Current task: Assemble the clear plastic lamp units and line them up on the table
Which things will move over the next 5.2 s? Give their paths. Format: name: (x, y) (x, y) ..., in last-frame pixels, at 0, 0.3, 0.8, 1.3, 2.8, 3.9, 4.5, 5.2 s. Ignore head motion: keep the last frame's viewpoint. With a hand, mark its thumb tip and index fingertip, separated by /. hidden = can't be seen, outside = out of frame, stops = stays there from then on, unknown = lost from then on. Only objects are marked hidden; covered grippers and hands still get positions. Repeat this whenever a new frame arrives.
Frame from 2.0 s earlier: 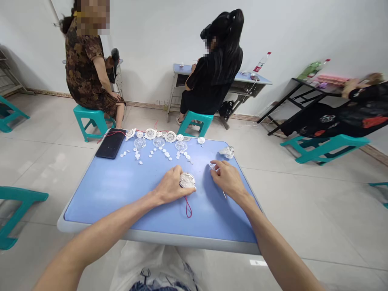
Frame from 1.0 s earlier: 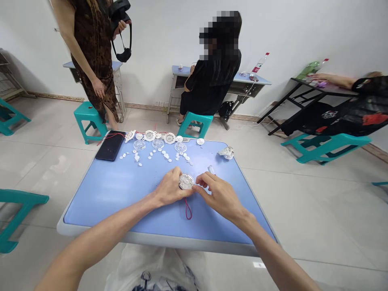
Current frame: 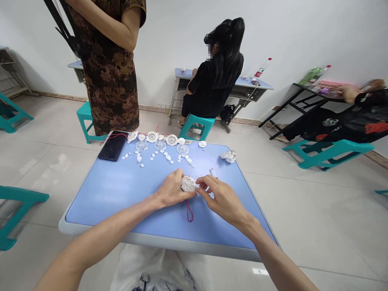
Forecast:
right hand: (198, 187)/(196, 187) (196, 185)/(198, 191) (197, 186)/(195, 189) (198, 186)/(195, 185) (208, 151)/(204, 153) (207, 151)/(204, 153) (206, 152)/(205, 152) (187, 190)/(190, 179)

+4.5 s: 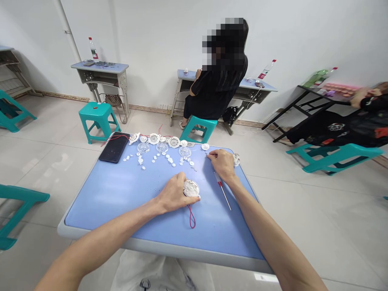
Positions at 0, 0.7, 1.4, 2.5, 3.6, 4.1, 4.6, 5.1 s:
screwdriver with clear and red handle: (221, 187) (221, 187) (221, 187) (223, 188) (209, 198) (212, 196) (209, 193) (209, 190)
left hand: (199, 200)/(186, 186) (196, 198)/(186, 187) (196, 203)/(196, 181) (196, 198)/(195, 183) stops
right hand: (209, 154)/(208, 155) (190, 194)/(193, 183) (195, 193)/(191, 172) (214, 179)/(218, 182) (208, 187)/(215, 175) (205, 185)/(212, 178) (201, 183)/(209, 175) (203, 182)/(207, 174)

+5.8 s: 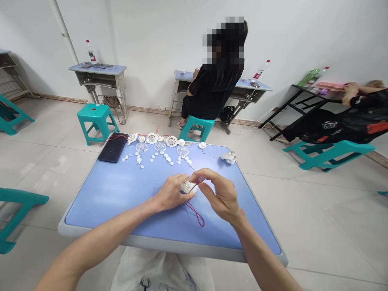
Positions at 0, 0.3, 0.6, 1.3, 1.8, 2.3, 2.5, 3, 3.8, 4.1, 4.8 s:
right hand: (200, 183)/(192, 174) (198, 177)/(196, 170) (197, 179)/(204, 170) (206, 177)/(202, 167) (199, 182)/(197, 178) (203, 179)/(202, 172) (206, 179)/(202, 172) (200, 181)/(204, 172) (203, 180)/(203, 174) (204, 181)/(204, 170) (209, 180)/(205, 169)

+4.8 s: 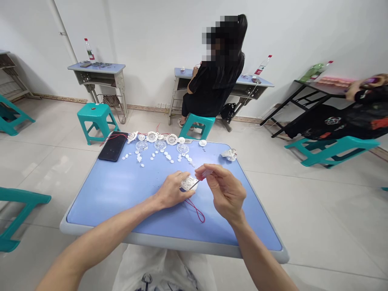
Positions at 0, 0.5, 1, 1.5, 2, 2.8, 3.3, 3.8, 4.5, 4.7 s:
screwdriver with clear and red handle: (201, 179) (201, 179) (202, 179) hidden hidden (223, 172) (225, 180) stops
right hand: (209, 177)/(205, 166) (203, 178)/(202, 168) (208, 177)/(205, 167) (210, 174)/(213, 162) (219, 163)/(220, 150) (218, 170)/(215, 165) (213, 170)/(215, 163) (214, 168)/(215, 165) (190, 188)/(193, 191) (191, 188)/(191, 191)

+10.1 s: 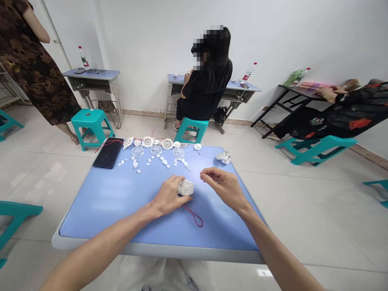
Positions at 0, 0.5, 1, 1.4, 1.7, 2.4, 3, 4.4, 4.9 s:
left hand: (191, 198)/(189, 182) (191, 198)/(188, 183) (191, 199)/(188, 182) (191, 199)/(188, 182) (191, 199)/(188, 183) (191, 199)/(188, 182) (191, 200)/(188, 181) (183, 198)/(187, 184) (184, 201)/(187, 185)
right hand: (202, 175)/(201, 177) (204, 156)/(200, 156) (200, 156)/(199, 156) (200, 155)/(197, 153) (199, 154)/(196, 152) (199, 154)/(197, 152) (195, 178)/(194, 170) (185, 198)/(183, 180) (185, 198)/(183, 183)

